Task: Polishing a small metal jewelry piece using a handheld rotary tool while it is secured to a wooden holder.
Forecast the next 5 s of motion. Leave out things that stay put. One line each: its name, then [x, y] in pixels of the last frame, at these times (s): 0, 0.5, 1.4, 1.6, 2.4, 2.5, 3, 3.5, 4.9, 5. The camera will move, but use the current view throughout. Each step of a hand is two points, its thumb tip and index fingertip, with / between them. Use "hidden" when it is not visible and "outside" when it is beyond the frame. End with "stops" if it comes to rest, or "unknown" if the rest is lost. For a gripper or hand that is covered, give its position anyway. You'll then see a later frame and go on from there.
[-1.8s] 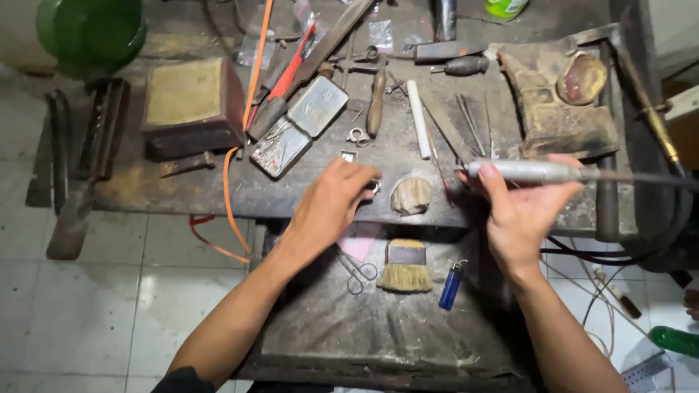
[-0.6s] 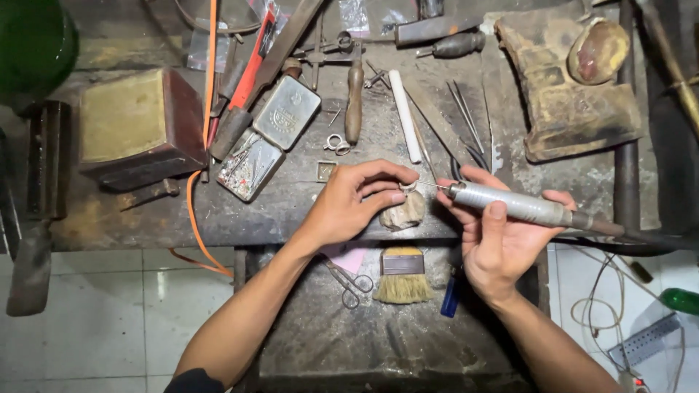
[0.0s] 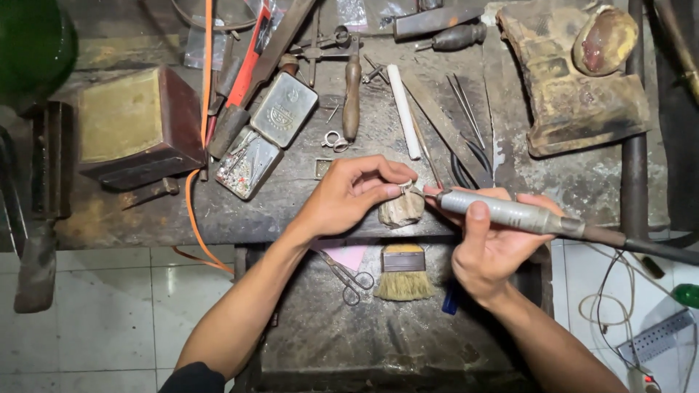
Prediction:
silver rotary tool handpiece: [502, 212] [501, 210] [516, 196] [513, 195] [504, 211] [502, 211] [521, 177] [466, 117] stops
small silver ring: [406, 186] [407, 185] [404, 181] [400, 179] [407, 187] [408, 186] [396, 178] [385, 174] [397, 182] [403, 188]
left hand: [400, 190]/[401, 187] [398, 188]/[400, 186] [395, 181]/[408, 175] [390, 175]/[408, 171] [402, 194]/[406, 184] [400, 195]/[405, 187] [396, 188]/[402, 162] [392, 181]/[396, 166] [394, 194]/[402, 164] [396, 194]/[404, 182]
right hand: [479, 206]/[517, 200] [475, 200]/[518, 197] [496, 189]/[537, 183] [491, 191]/[531, 181] [481, 199]/[523, 194] [475, 199]/[519, 196] [508, 164]/[539, 162] [524, 139]/[550, 117] [451, 47]/[469, 39] [452, 54]/[461, 35]

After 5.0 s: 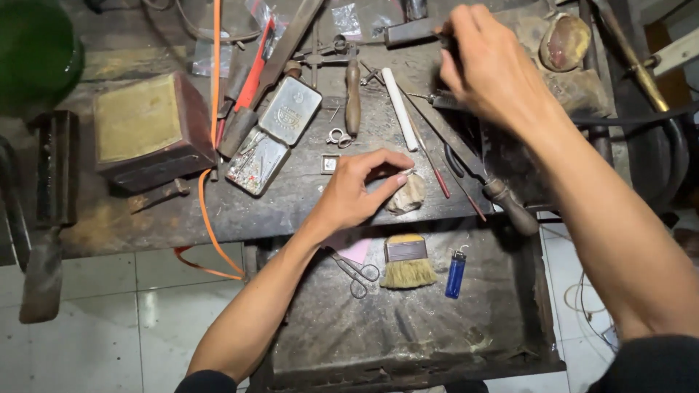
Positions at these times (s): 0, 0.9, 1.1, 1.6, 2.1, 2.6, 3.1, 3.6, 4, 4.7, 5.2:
silver rotary tool handpiece: [452, 102] [452, 102] [452, 102] [452, 102] [452, 102] [452, 102] [452, 102] [452, 102] [452, 102] [495, 121] [515, 169]
graver with dark bulb handle: [449, 42] [450, 191] [448, 191] [447, 190] [444, 189] [428, 181] [431, 179] [436, 177] [446, 67] [446, 42] [446, 42]
left hand: [404, 177]/[410, 166] [415, 177]/[412, 173] [413, 175]/[410, 175] [411, 176]/[409, 176] [409, 179]/[409, 176] [408, 180]/[408, 180] [408, 179]/[407, 179] [409, 182]/[405, 178] [405, 178]/[402, 152] [416, 178]/[406, 162] [408, 180]/[408, 169]
right hand: [444, 53]/[452, 35] [433, 190]/[427, 180] [430, 187]/[430, 183] [429, 186]/[433, 186] [428, 187]/[434, 186] [444, 196]/[438, 182] [445, 192]/[441, 182] [432, 177]/[440, 180] [450, 73]/[445, 55] [490, 107]/[496, 110] [494, 176]/[521, 153]

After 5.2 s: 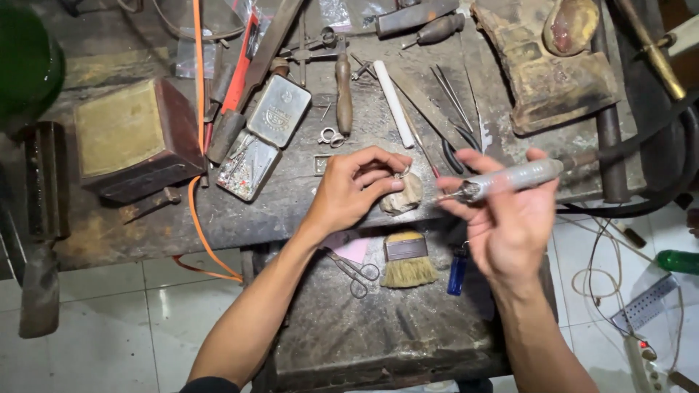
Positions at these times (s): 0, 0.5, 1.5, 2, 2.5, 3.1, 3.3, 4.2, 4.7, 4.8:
silver rotary tool handpiece: [511, 179] [510, 180] [503, 182] [501, 183] [496, 185] [488, 194] [484, 193] [486, 188] [544, 191] [548, 188]
right hand: [492, 178]/[521, 152] [467, 182]/[519, 175] [457, 183]/[514, 180] [457, 182]/[514, 180] [440, 179]/[504, 178] [434, 183]/[499, 184] [430, 181]/[497, 182] [434, 180]/[493, 174] [507, 184]/[550, 177] [507, 183]/[548, 174]

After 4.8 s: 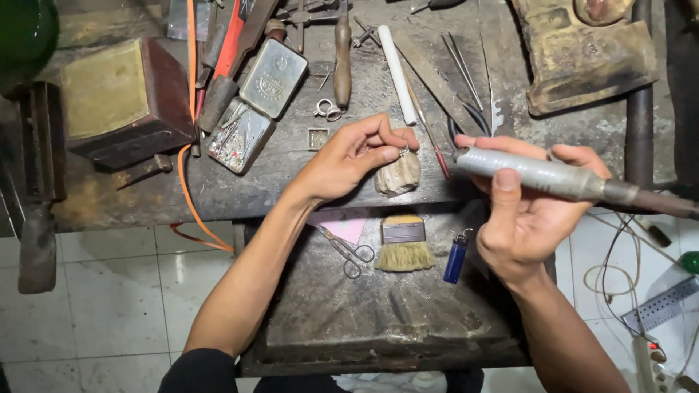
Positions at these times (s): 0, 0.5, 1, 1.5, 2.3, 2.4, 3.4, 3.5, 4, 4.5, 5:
silver rotary tool handpiece: [529, 172] [492, 170] [480, 171] [474, 167] [471, 166] [472, 166] [527, 106] [513, 89] [487, 91] [496, 167] [485, 164]
right hand: [504, 167]/[551, 159] [462, 166]/[497, 152] [441, 169]/[472, 154] [433, 166]/[467, 151] [432, 163]/[464, 149] [432, 163]/[464, 150] [494, 94]/[527, 84] [480, 81]/[506, 74] [455, 87]/[480, 77] [463, 160]/[495, 149] [454, 157]/[483, 148]

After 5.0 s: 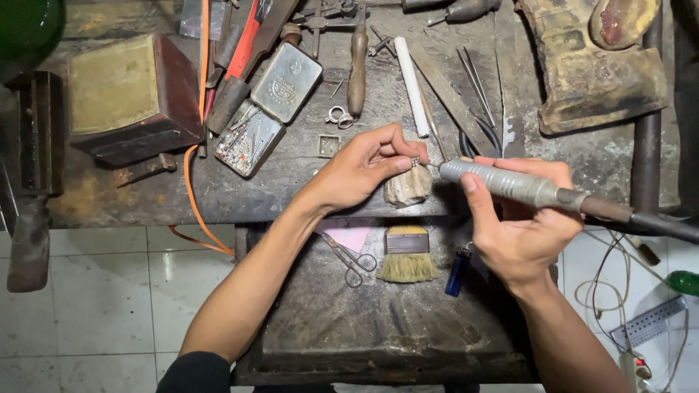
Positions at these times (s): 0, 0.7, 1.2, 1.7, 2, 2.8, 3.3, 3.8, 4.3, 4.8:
silver rotary tool handpiece: [502, 182] [491, 179] [492, 182] [519, 193] [525, 193] [526, 191] [523, 189] [517, 191] [517, 159] [522, 175]
small silver ring: [416, 162] [414, 163] [416, 162] [417, 160] [418, 160] [407, 146] [414, 155] [417, 164] stops
left hand: [410, 161]/[405, 162] [413, 162]/[401, 166] [413, 160]/[403, 165] [409, 160]/[407, 161] [410, 164]/[411, 160] [405, 145]/[419, 134] [410, 162]/[417, 135] [410, 169]/[422, 157] [408, 167]/[420, 159] [407, 165]/[415, 162]
right hand: [470, 173]/[501, 166] [449, 175]/[485, 164] [450, 176]/[484, 168] [483, 179]/[522, 175] [492, 181]/[531, 175] [497, 181]/[533, 175] [491, 178]/[524, 171] [486, 181]/[518, 174] [487, 146]/[519, 140] [493, 159]/[526, 154]

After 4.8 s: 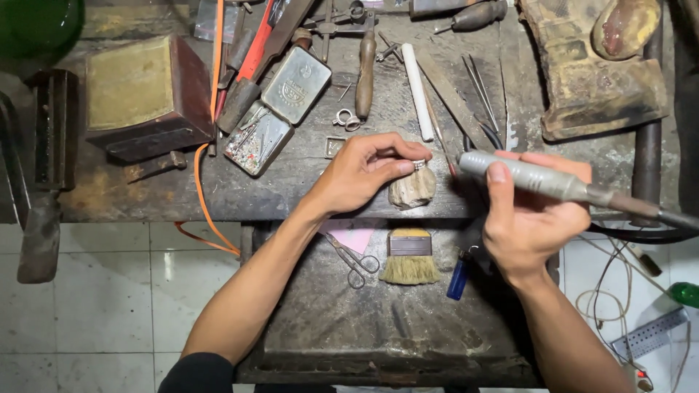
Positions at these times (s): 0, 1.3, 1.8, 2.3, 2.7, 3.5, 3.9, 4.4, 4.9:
silver rotary tool handpiece: [524, 177] [511, 190] [510, 188] [500, 188] [497, 185] [498, 182] [502, 180] [499, 186] [525, 134]
right hand: [496, 162]/[528, 157] [484, 176]/[517, 172] [481, 176]/[514, 173] [463, 179]/[493, 175] [457, 176]/[491, 172] [459, 174]/[492, 170] [461, 172]/[495, 168] [458, 177]/[494, 172] [496, 124]/[524, 118]

